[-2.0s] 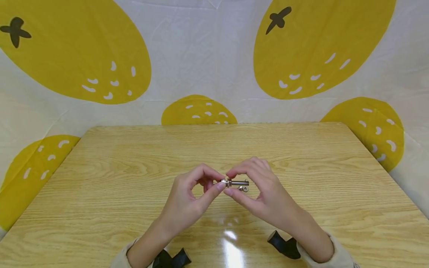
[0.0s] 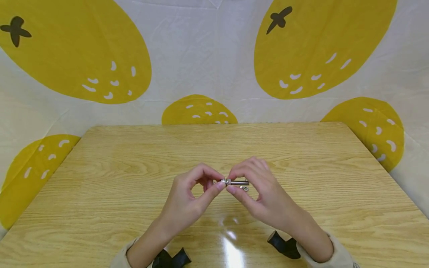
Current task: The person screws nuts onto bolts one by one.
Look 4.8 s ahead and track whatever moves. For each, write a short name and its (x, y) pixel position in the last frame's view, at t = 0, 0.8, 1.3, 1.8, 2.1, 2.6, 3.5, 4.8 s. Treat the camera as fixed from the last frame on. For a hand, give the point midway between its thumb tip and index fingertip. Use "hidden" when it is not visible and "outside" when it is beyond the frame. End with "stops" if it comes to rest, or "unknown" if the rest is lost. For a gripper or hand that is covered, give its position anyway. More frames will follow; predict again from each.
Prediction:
silver bolt: (235, 182) (236, 183) (236, 183) (227, 184) (237, 184) stops

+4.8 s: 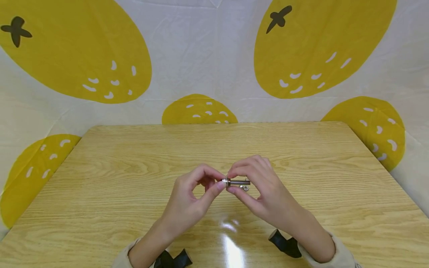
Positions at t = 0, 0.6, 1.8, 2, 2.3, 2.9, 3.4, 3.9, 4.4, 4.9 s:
silver bolt: (236, 182) (236, 183) (234, 181) (233, 181) (233, 181) (222, 169) (197, 162) (189, 171) (187, 176) (187, 176)
silver hex nut: (228, 182) (228, 182) (226, 181) (226, 182) (226, 181) (216, 170) (193, 163) (185, 171) (184, 178) (184, 178)
left hand: (223, 184) (224, 184) (222, 182) (222, 183) (222, 183) (212, 173) (189, 164) (182, 172) (179, 180) (185, 174)
right hand: (227, 185) (228, 187) (228, 184) (228, 183) (227, 183) (231, 173) (237, 178) (237, 183) stops

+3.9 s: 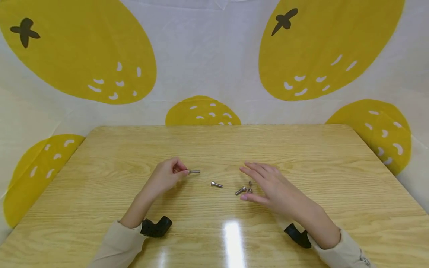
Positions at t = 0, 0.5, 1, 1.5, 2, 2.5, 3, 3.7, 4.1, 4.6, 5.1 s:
silver bolt: (217, 185) (217, 185) (217, 185) (217, 185) (221, 196) (224, 195) (222, 193) (218, 181) (222, 183) stops
left hand: (185, 173) (182, 182) (188, 175) (215, 189) (216, 198) (219, 200) (217, 198) (213, 188) (216, 190) stops
right hand: (241, 185) (240, 185) (240, 186) (239, 186) (239, 188) (240, 189) (242, 188) (251, 183) (250, 185) stops

